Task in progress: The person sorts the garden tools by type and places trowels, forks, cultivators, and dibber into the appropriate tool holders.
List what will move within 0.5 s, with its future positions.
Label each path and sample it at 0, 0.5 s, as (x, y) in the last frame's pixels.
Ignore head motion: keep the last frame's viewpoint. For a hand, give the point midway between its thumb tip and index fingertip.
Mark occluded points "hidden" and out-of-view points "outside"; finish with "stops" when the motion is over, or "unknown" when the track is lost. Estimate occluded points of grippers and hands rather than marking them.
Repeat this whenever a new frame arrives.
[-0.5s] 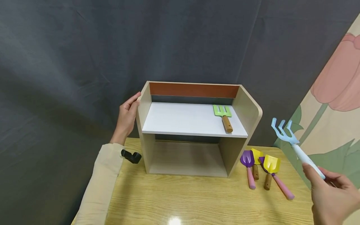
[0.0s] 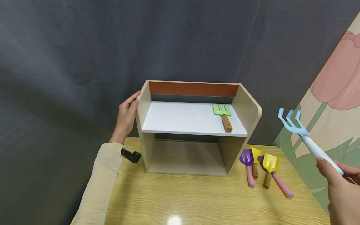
light blue toy garden rake: (307, 139) (309, 131)
right hand: (330, 160) (332, 152)

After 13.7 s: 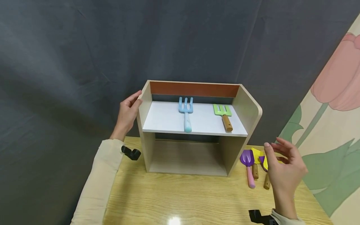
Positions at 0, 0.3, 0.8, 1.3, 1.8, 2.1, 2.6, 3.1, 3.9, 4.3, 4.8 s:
right hand: (276, 142) (281, 146) (287, 153) (286, 160) (281, 165) (277, 167) (269, 170) (266, 171) (261, 176) (259, 178) (259, 180)

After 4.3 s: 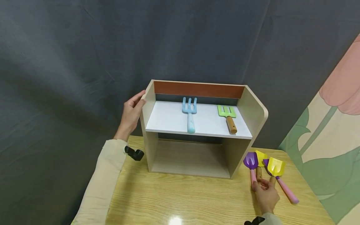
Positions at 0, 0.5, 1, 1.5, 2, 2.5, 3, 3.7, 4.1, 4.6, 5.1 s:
purple shovel with pink handle: (253, 170) (253, 170) (253, 170) (252, 170) (252, 170) (250, 170) (250, 170) (250, 169) (253, 168) (257, 167) (261, 165)
right hand: (263, 181) (263, 183) (261, 183) (258, 183) (260, 183) (259, 180) (261, 178) (261, 177) (264, 176) (270, 176) (274, 176)

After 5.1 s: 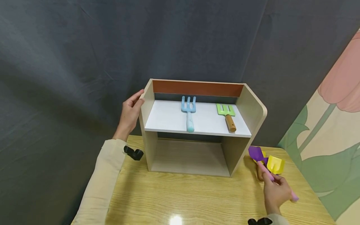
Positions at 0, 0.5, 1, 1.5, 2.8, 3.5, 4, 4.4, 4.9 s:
purple shovel with pink handle: (260, 164) (263, 163) (265, 163) (270, 162) (278, 171) (268, 178) (254, 177) (243, 173) (239, 168)
right hand: (274, 174) (277, 174) (280, 175) (286, 175) (299, 191) (297, 194) (277, 196) (264, 193) (257, 188)

